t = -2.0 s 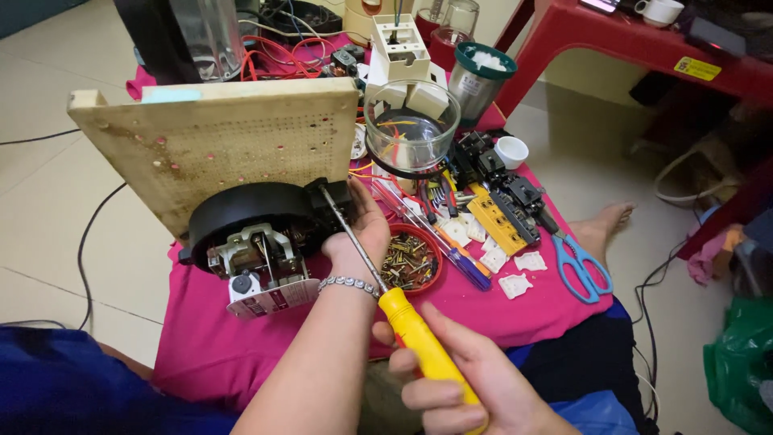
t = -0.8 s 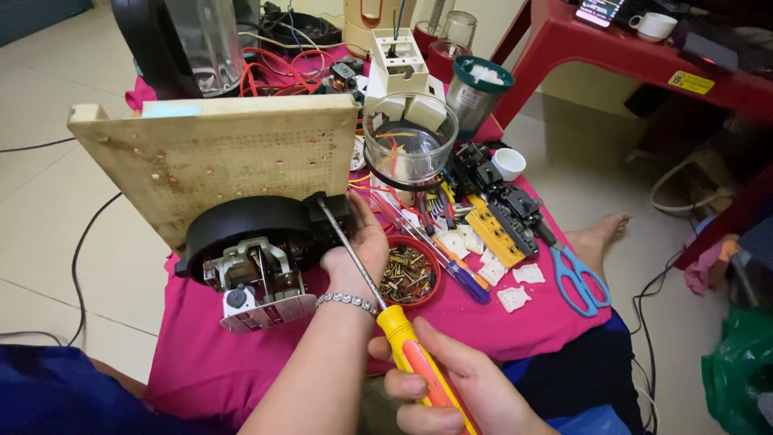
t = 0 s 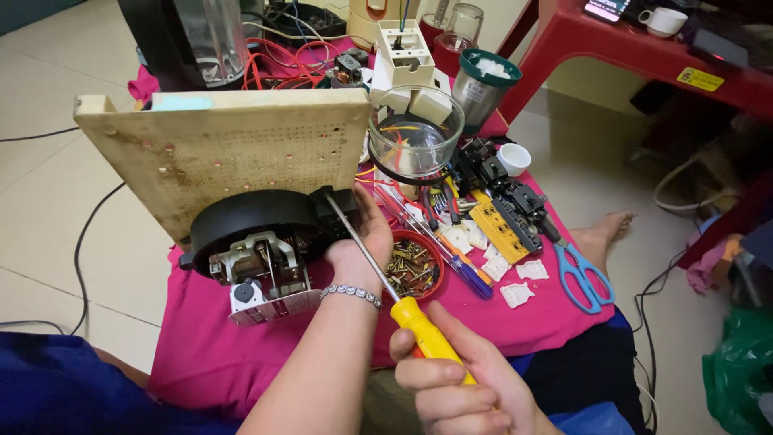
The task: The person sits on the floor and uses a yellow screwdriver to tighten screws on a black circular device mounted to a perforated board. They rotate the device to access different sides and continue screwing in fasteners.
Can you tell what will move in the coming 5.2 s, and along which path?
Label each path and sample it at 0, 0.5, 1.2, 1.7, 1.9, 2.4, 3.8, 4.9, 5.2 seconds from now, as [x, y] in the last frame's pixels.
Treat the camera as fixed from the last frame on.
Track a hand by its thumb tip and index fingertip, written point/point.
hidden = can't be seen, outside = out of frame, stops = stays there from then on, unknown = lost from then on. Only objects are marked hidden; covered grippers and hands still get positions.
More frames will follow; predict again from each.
yellow and red screwdriver: [408, 315] [448, 269] [377, 160] [370, 156] [364, 153] [361, 160] [338, 160] [393, 278] [386, 287]
perforated board with black circular meter: [238, 187] [242, 192] [247, 196] [251, 193] [246, 191] [249, 191] [150, 165] [186, 188] [181, 192]
left hand: [336, 217]/[338, 196] [340, 222]/[343, 198] [349, 231]/[353, 207] [370, 233]/[381, 217] [371, 229]/[374, 219] [207, 256]/[178, 216] [154, 207]/[95, 223] [204, 236]/[238, 210] [207, 241]/[240, 213]
right hand: [434, 302]/[415, 335] [428, 298]/[420, 296] [340, 199]/[358, 170] [332, 190]/[352, 169] [329, 191]/[351, 173] [322, 188]/[346, 170] [324, 154]/[334, 165] [396, 313]/[397, 270] [390, 324]/[390, 280]

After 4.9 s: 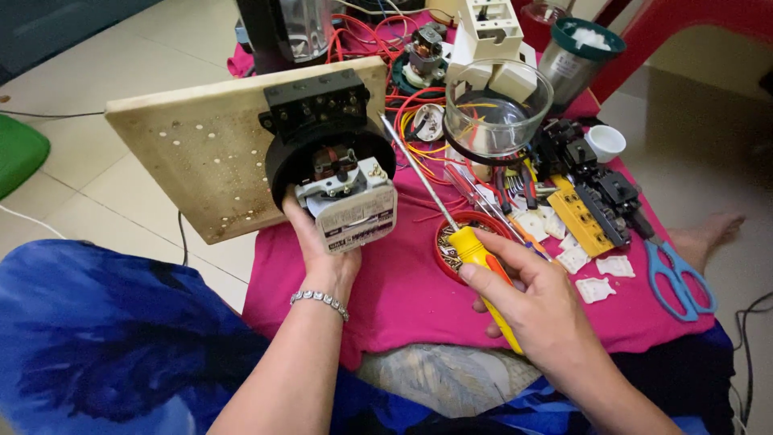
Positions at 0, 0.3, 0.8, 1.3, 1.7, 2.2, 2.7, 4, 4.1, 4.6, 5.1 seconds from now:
yellow and red screwdriver: [466, 243] [459, 251] [456, 249] [455, 249] [453, 249] [454, 250] [472, 244] [425, 189] [423, 189] [420, 201] [431, 212]
perforated board with black circular meter: [275, 147] [272, 151] [272, 153] [273, 151] [273, 151] [276, 153] [290, 148] [295, 149] [295, 148] [300, 154] [306, 166]
left hand: [289, 193]/[317, 172] [292, 198]/[319, 175] [293, 200]/[320, 179] [292, 200]/[319, 178] [293, 198]/[321, 177] [295, 198]/[325, 177] [305, 191]/[330, 173] [310, 169]/[336, 197] [310, 171]/[333, 199] [336, 165]/[288, 145] [380, 142]/[357, 84]
right hand: [469, 276]/[470, 237] [463, 285]/[462, 246] [459, 281]/[458, 245] [460, 280]/[456, 246] [469, 271]/[445, 253] [460, 288]/[458, 254] [476, 276]/[483, 243] [388, 208]/[419, 186] [387, 207]/[418, 188] [386, 226]/[414, 202] [407, 246]/[420, 212]

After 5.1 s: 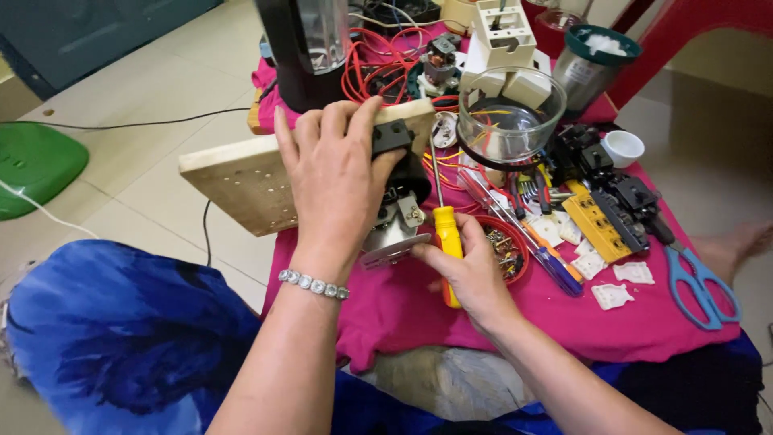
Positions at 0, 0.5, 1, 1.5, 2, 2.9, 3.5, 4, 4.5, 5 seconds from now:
yellow and red screwdriver: [444, 220] [483, 285] [479, 282] [477, 282] [482, 281] [495, 274] [503, 280] [503, 281] [499, 288] [494, 288]
perforated board with black circular meter: [324, 175] [323, 175] [325, 176] [326, 177] [329, 175] [330, 178] [334, 183] stops
left hand: [395, 152]/[373, 97] [395, 144]/[375, 101] [393, 147]/[376, 105] [395, 147]/[378, 105] [402, 150]/[384, 105] [400, 151]/[384, 108] [401, 166]/[395, 119] [405, 165]/[399, 123] stops
right hand: [421, 252]/[434, 219] [479, 323]/[486, 269] [477, 320]/[484, 270] [478, 318]/[481, 272] [489, 305]/[487, 274] [530, 296]/[503, 323] [508, 329]/[512, 289] [540, 305]/[500, 332] [544, 301]/[476, 295] [535, 298]/[477, 305]

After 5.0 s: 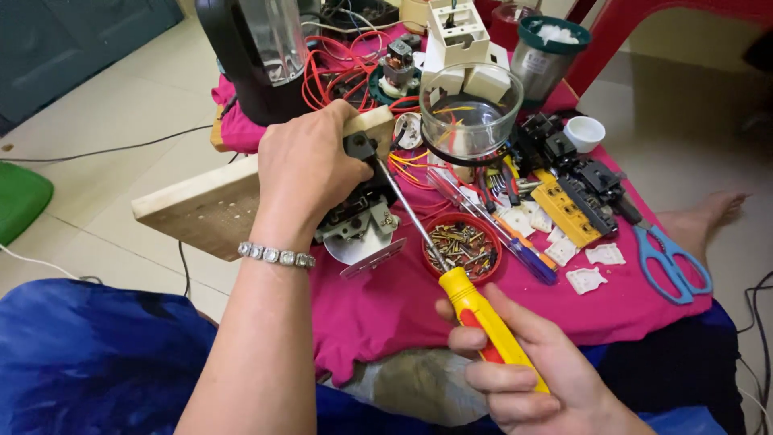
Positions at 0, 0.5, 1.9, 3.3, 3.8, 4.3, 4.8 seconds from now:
right hand: [498, 290]/[441, 303] [508, 288]/[454, 310] [482, 310]/[468, 301] [496, 292]/[445, 317] [491, 293]/[448, 322] [474, 311]/[463, 293] [470, 312]/[461, 293]

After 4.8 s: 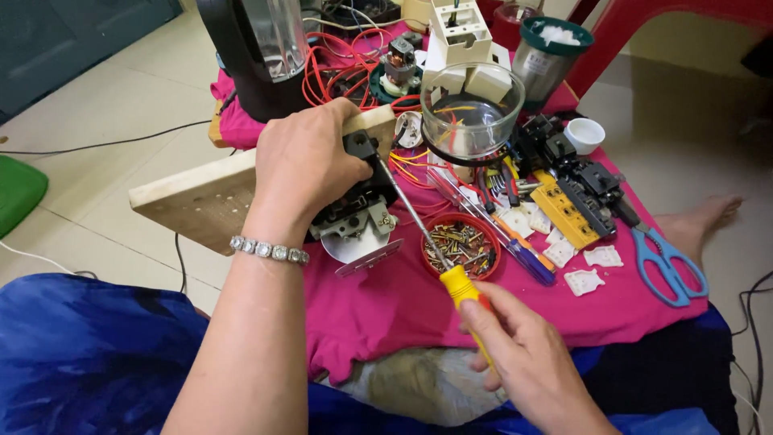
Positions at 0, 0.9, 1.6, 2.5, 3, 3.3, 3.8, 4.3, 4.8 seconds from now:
yellow and red screwdriver: [457, 282] [456, 286] [463, 281] [454, 286] [462, 281] [464, 275] [453, 248] [425, 218] [436, 230]
perforated board with black circular meter: [287, 192] [288, 195] [288, 194] [289, 193] [293, 191] [292, 188] [286, 180] [262, 173] [263, 174]
left hand: [355, 165]/[349, 129] [357, 166]/[350, 129] [356, 168]/[350, 131] [356, 172]/[354, 128] [362, 169]/[354, 133] [359, 168]/[355, 122] [286, 194]/[236, 128] [291, 181]/[170, 109] [284, 202]/[193, 126]
right hand: [472, 310]/[463, 291] [495, 293]/[441, 304] [505, 284]/[447, 299] [469, 316]/[456, 295] [502, 288]/[447, 300] [504, 278]/[451, 294] [500, 246]/[443, 268] [469, 214]/[416, 233] [480, 230]/[431, 248]

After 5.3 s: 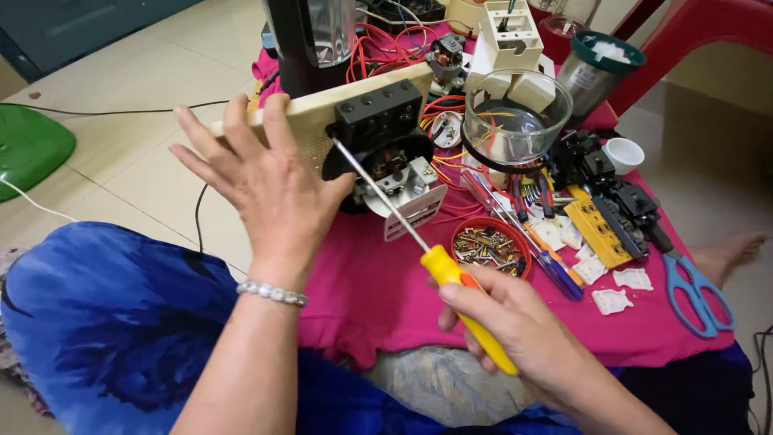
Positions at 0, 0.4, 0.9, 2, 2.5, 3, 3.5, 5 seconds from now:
yellow and red screwdriver: [438, 261] [433, 254] [430, 258] [425, 264] [418, 268] [421, 262] [417, 274] [425, 273]
left hand: [347, 173]/[280, 99] [342, 179]/[280, 95] [342, 180]/[282, 104] [341, 174]/[285, 105] [342, 175]/[288, 105] [344, 174]/[292, 106] [353, 173]/[294, 112] [350, 175]/[301, 110]
right hand: [452, 291]/[437, 294] [444, 285]/[428, 270] [440, 285]/[424, 280] [448, 272]/[419, 286] [428, 284]/[409, 278] [458, 263]/[401, 275] [437, 290]/[394, 289] [435, 291]/[417, 281]

